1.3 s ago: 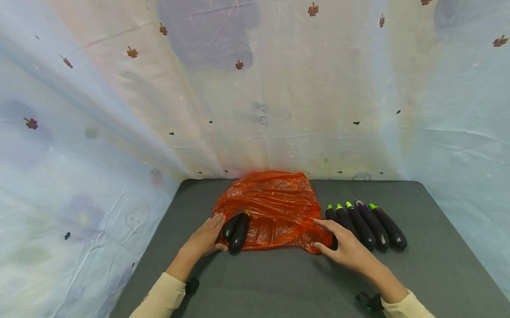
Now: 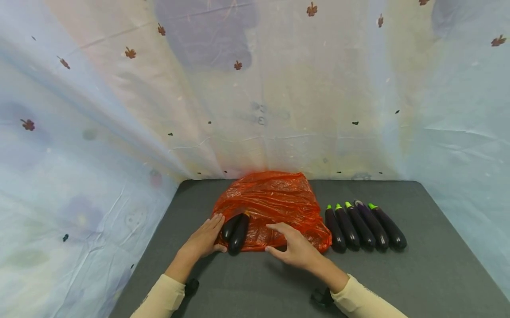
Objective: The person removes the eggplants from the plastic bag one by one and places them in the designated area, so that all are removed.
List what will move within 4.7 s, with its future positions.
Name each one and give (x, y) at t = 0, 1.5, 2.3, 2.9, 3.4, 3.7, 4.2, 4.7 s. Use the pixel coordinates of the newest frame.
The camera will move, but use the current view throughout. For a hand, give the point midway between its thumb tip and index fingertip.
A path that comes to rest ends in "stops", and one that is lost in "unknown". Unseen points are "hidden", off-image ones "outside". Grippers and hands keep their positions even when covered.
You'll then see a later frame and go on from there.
dark eggplant with green stem: (238, 235) (238, 235) (238, 236) (241, 236) (246, 233) (251, 231) (257, 231) (267, 233)
right hand: (262, 238) (236, 240) (232, 239) (236, 239) (242, 235) (248, 234) (258, 235) (269, 237)

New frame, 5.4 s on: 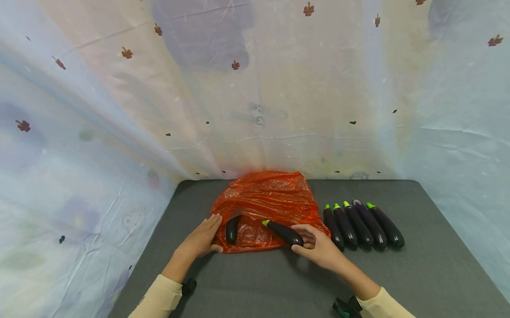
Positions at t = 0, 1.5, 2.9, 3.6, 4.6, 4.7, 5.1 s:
dark eggplant with green stem: (284, 233) (331, 222) (376, 213) (395, 214) (399, 222) stops
right hand: (289, 237) (340, 229) (383, 221) (401, 222) (408, 228) stops

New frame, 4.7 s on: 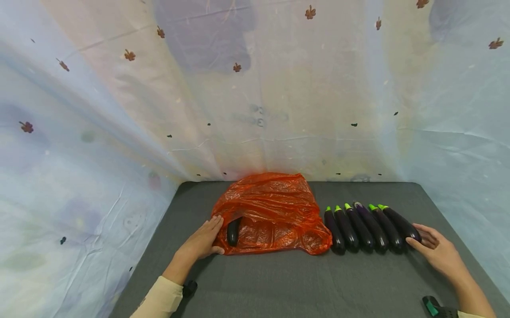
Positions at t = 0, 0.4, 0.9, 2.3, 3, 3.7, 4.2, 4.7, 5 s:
right hand: (410, 231) (409, 233) (410, 234) (382, 226) (355, 225) (331, 227) (312, 230) (291, 235) (280, 237)

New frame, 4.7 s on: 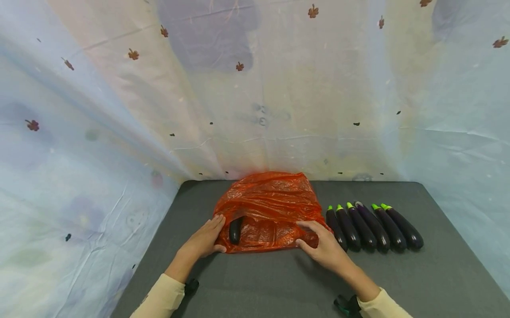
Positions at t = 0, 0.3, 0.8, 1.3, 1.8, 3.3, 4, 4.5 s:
right hand: (293, 233) (282, 235) (261, 237) (247, 237) (236, 235) (228, 232) (232, 233) (241, 233)

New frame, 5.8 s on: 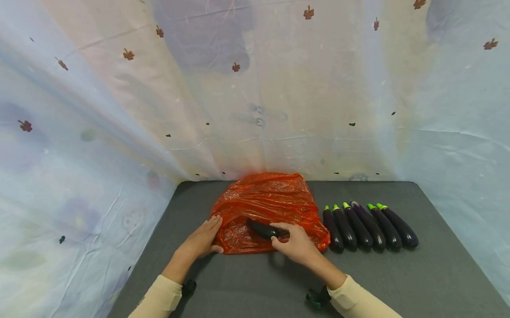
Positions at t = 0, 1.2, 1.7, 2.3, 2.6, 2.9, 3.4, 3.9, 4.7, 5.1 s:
long dark eggplant with purple stem: (265, 231) (298, 234) (313, 230) (336, 217) (356, 211) (371, 210) (391, 210) (407, 211) (412, 218) (414, 220)
right hand: (266, 233) (306, 238) (326, 233) (355, 224) (372, 221) (384, 220) (402, 218) (417, 220) (424, 226) (426, 229)

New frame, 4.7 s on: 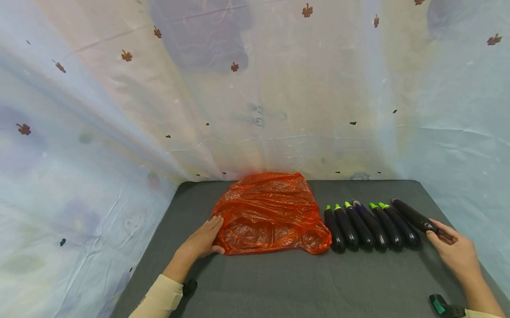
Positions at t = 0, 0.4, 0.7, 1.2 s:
right hand: (427, 226) (429, 229) (431, 236) (430, 240)

